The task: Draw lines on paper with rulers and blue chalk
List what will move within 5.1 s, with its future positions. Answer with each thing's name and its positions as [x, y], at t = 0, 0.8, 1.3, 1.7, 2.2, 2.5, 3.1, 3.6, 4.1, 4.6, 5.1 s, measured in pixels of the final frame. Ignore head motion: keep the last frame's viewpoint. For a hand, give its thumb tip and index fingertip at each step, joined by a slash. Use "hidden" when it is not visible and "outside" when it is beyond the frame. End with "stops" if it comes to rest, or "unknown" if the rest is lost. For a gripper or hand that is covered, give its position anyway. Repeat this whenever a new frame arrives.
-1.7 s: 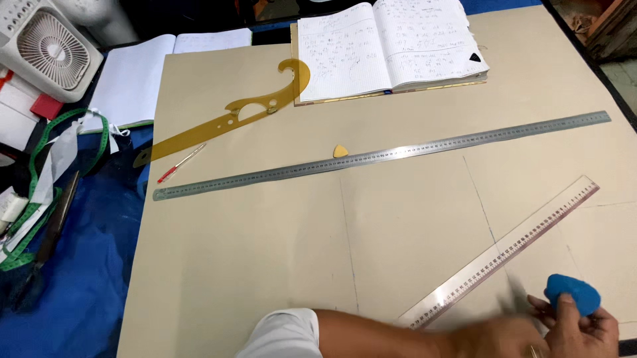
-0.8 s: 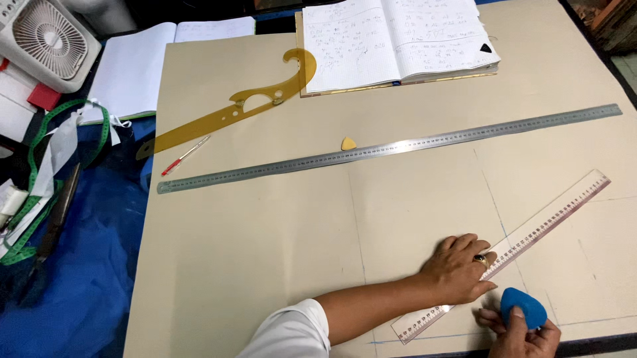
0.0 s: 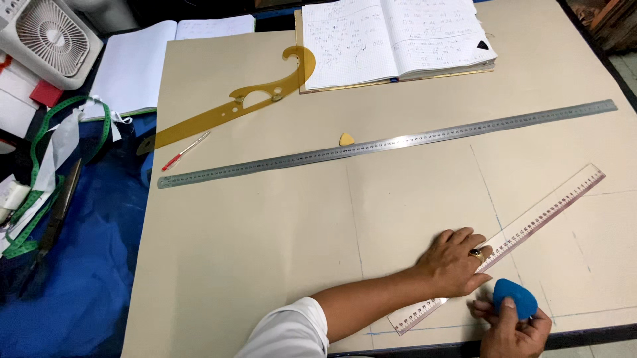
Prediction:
blue tailor's chalk: [515, 298] [540, 281] stops
left hand: [486, 282]/[484, 253] [487, 279]/[486, 249] [489, 280]/[488, 249] [490, 279]/[492, 243] [490, 278]/[494, 249] stops
right hand: [511, 299]/[521, 305] [536, 281]/[545, 287] stops

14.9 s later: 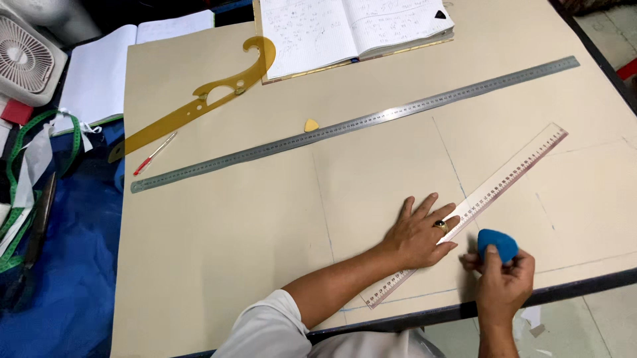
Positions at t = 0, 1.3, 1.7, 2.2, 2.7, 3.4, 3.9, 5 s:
blue tailor's chalk: [497, 247] outside outside [546, 333] outside [554, 320] [554, 300] [473, 250]
clear plastic ruler with red edge: [467, 214] [457, 202] [459, 217] [518, 238] outside [530, 199] [550, 237] [522, 227]
left hand: [453, 246]/[456, 219] [447, 195]/[452, 182] [462, 246]/[458, 235] [509, 268]/[496, 266] [520, 239]/[518, 236] [502, 226]/[499, 222] [545, 235]/[542, 223] [416, 230]/[405, 205]
right hand: [494, 247]/[504, 249] outside outside [535, 340]/[530, 336] outside [544, 329]/[539, 323] [543, 302]/[533, 299] [476, 260]/[485, 256]

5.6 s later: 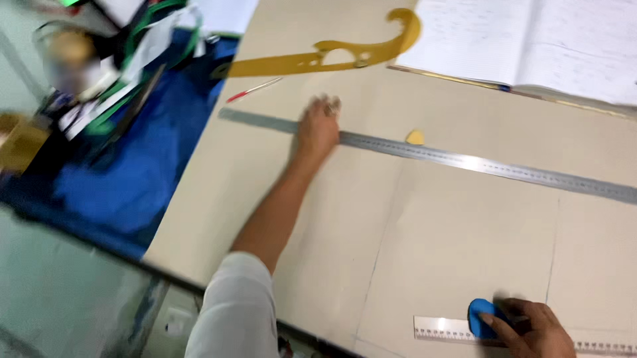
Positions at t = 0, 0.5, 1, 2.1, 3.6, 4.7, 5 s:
blue tailor's chalk: [484, 318] [435, 297] stops
yellow French curve ruler: [313, 62] [342, 124] [404, 253] [569, 323] [595, 322] [605, 322] [589, 319]
right hand: [483, 316]/[502, 304] [532, 292]/[538, 288] outside outside outside outside outside

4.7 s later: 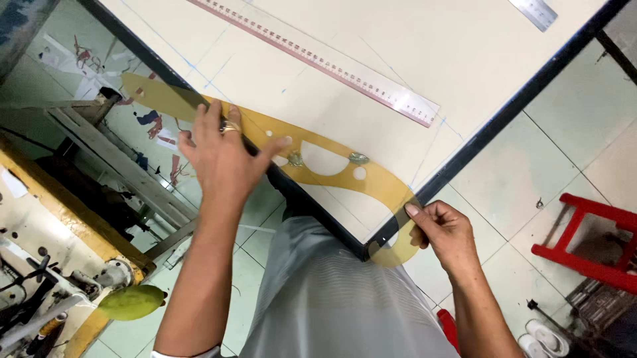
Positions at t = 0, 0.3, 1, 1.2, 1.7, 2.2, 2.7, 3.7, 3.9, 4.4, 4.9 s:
blue tailor's chalk: outside outside outside outside [175, 3] [182, 72] [218, 86] [424, 181] [458, 195] [442, 203] [482, 55]
yellow French curve ruler: [292, 149] [291, 147] [286, 143] [287, 143] [282, 143] [277, 139] [283, 139] [295, 143] [295, 140] [301, 129] outside
left hand: [284, 143]/[235, 109] [296, 153]/[234, 115] [297, 149]/[227, 105] [300, 153]/[229, 108] [298, 150]/[231, 107] [291, 152]/[227, 105] [295, 152]/[229, 104] [303, 150]/[241, 118] [301, 148]/[240, 110] [262, 137]/[215, 102] [266, 146]/[271, 137]
right hand: [411, 208]/[419, 222] [409, 209]/[422, 224] [317, 60]/[323, 64] outside [172, 16]/outside [182, 74]/[190, 73] [219, 91]/[230, 89] [429, 191]/[429, 181] [461, 207]/[460, 195] [449, 209]/[445, 200] [486, 56]/[489, 71]

